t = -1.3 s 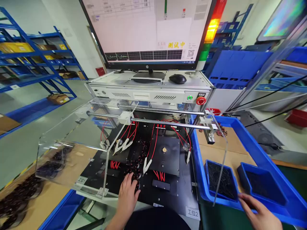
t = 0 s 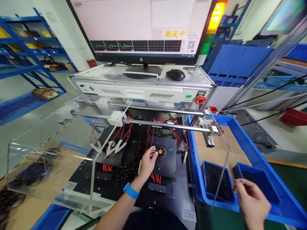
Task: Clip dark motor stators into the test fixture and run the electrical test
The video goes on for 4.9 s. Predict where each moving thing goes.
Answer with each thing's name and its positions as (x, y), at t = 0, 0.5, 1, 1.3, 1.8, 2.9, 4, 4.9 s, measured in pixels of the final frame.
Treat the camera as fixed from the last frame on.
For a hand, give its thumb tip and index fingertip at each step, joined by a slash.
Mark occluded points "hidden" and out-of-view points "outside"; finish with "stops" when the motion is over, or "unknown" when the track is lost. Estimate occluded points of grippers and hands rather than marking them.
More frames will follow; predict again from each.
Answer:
left hand: (156, 152)/(156, 147) (162, 144)/(162, 147) (165, 156)/(166, 147) stops
right hand: (234, 179)/(237, 179) (171, 147)/(170, 146) (165, 141)/(166, 141) (167, 141)/(167, 142) (166, 141)/(167, 142) (166, 141)/(167, 143) (167, 143)/(168, 146) (168, 146)/(166, 144)

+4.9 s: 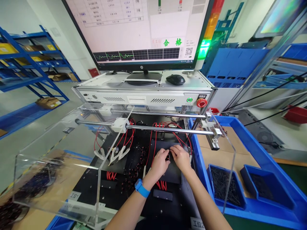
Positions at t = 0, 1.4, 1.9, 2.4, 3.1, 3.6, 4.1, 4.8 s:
dark motor stator: (168, 157) (164, 160) stops
left hand: (168, 161)/(170, 151) (167, 163)/(162, 144) unknown
right hand: (172, 150)/(169, 148) (168, 156)/(166, 156) (141, 150)/(140, 145) (165, 158)/(163, 155) (166, 158)/(163, 154) unknown

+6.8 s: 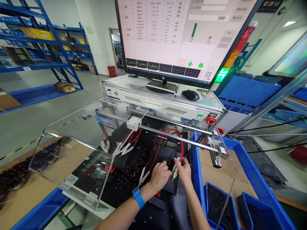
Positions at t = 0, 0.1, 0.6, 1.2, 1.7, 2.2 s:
white test clip on red leads: (143, 176) (143, 176) (143, 176) (145, 174) (147, 172) (152, 164)
left hand: (170, 171)/(171, 176) (171, 171)/(171, 176) (169, 173)/(171, 176) (153, 172)/(157, 169) (147, 174)/(148, 164) (153, 157)/(146, 155)
right hand: (175, 158)/(178, 159) (175, 159)/(177, 159) (184, 161)/(185, 163) (183, 163)/(190, 161) (159, 170)/(156, 172) (157, 171)/(154, 173)

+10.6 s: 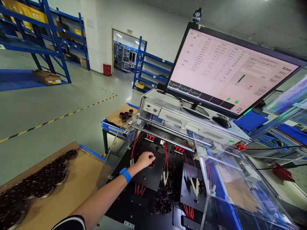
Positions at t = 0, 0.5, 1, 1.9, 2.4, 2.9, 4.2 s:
left hand: (154, 158)/(154, 159) (155, 158)/(156, 159) (153, 167)/(155, 159) (153, 167)/(156, 160) (153, 167)/(156, 160) (153, 167)/(156, 159) (151, 167)/(152, 149)
right hand: (181, 207)/(188, 199) (158, 167)/(158, 169) (159, 155)/(160, 156) (155, 156)/(156, 158) (160, 158)/(160, 157) (160, 157)/(158, 155) (152, 158)/(149, 158)

